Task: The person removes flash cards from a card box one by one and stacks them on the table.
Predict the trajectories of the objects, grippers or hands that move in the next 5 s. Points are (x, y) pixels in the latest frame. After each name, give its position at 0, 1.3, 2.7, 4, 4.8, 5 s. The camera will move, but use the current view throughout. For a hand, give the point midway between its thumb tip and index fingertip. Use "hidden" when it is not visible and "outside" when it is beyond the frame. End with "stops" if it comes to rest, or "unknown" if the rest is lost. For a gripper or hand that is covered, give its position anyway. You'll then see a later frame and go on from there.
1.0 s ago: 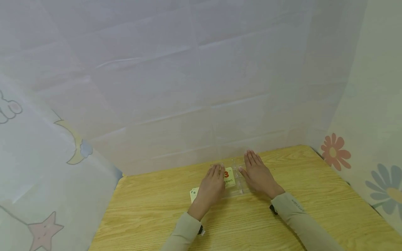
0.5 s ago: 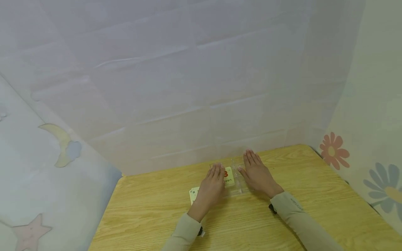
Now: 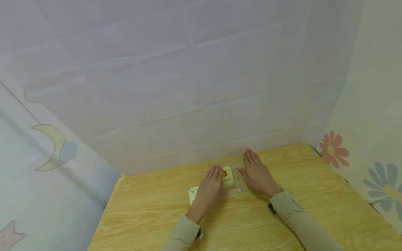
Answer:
yellow flash card 13 (thirteen): (227, 176) (224, 180) (224, 179) (218, 174) (209, 180) (206, 182)
left hand: (227, 176) (225, 176) (224, 175) (215, 169) (205, 174) (202, 176)

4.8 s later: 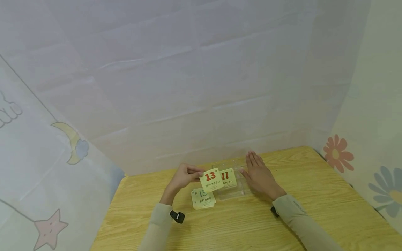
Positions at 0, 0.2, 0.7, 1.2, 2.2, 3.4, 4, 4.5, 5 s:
yellow flash card 13 (thirteen): (211, 180) (213, 183) (211, 192) (206, 193) (207, 195) (210, 200) (207, 200) stops
left hand: (208, 174) (205, 176) (201, 182) (198, 185) (199, 189) (201, 190) (200, 190) (201, 184) (205, 182)

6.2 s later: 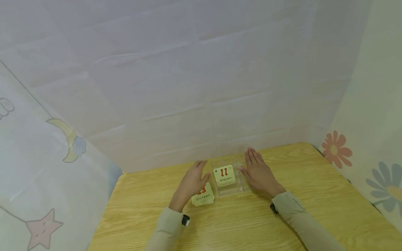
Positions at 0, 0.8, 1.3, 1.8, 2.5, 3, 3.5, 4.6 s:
left hand: (213, 168) (222, 169) (227, 172) stops

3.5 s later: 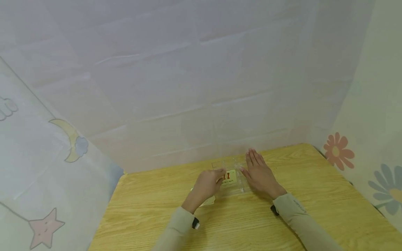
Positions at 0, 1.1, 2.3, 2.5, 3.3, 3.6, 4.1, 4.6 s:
yellow flash card 11 (eleven): (227, 177) (226, 177) (224, 172) (224, 172) (219, 169) (216, 169) (211, 174) (204, 180)
left hand: (229, 176) (227, 174) (223, 169) (223, 169) (218, 165) (214, 166) (208, 170) (201, 175)

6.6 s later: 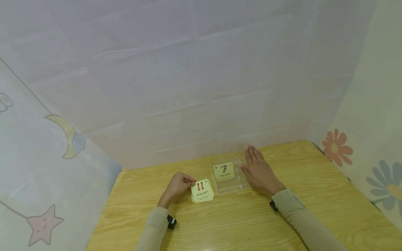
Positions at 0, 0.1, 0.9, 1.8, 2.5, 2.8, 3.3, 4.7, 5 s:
left hand: (199, 185) (199, 184) (199, 185) (199, 183) (205, 177) (207, 176) (210, 171) (223, 167) (224, 168)

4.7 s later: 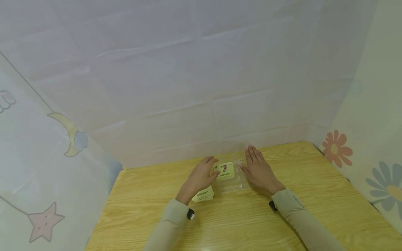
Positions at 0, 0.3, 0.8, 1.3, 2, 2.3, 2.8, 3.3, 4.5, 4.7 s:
left hand: (223, 166) (224, 167) (228, 169) (229, 170) (230, 172) (229, 172) (229, 173) (229, 171) (228, 167) (225, 164)

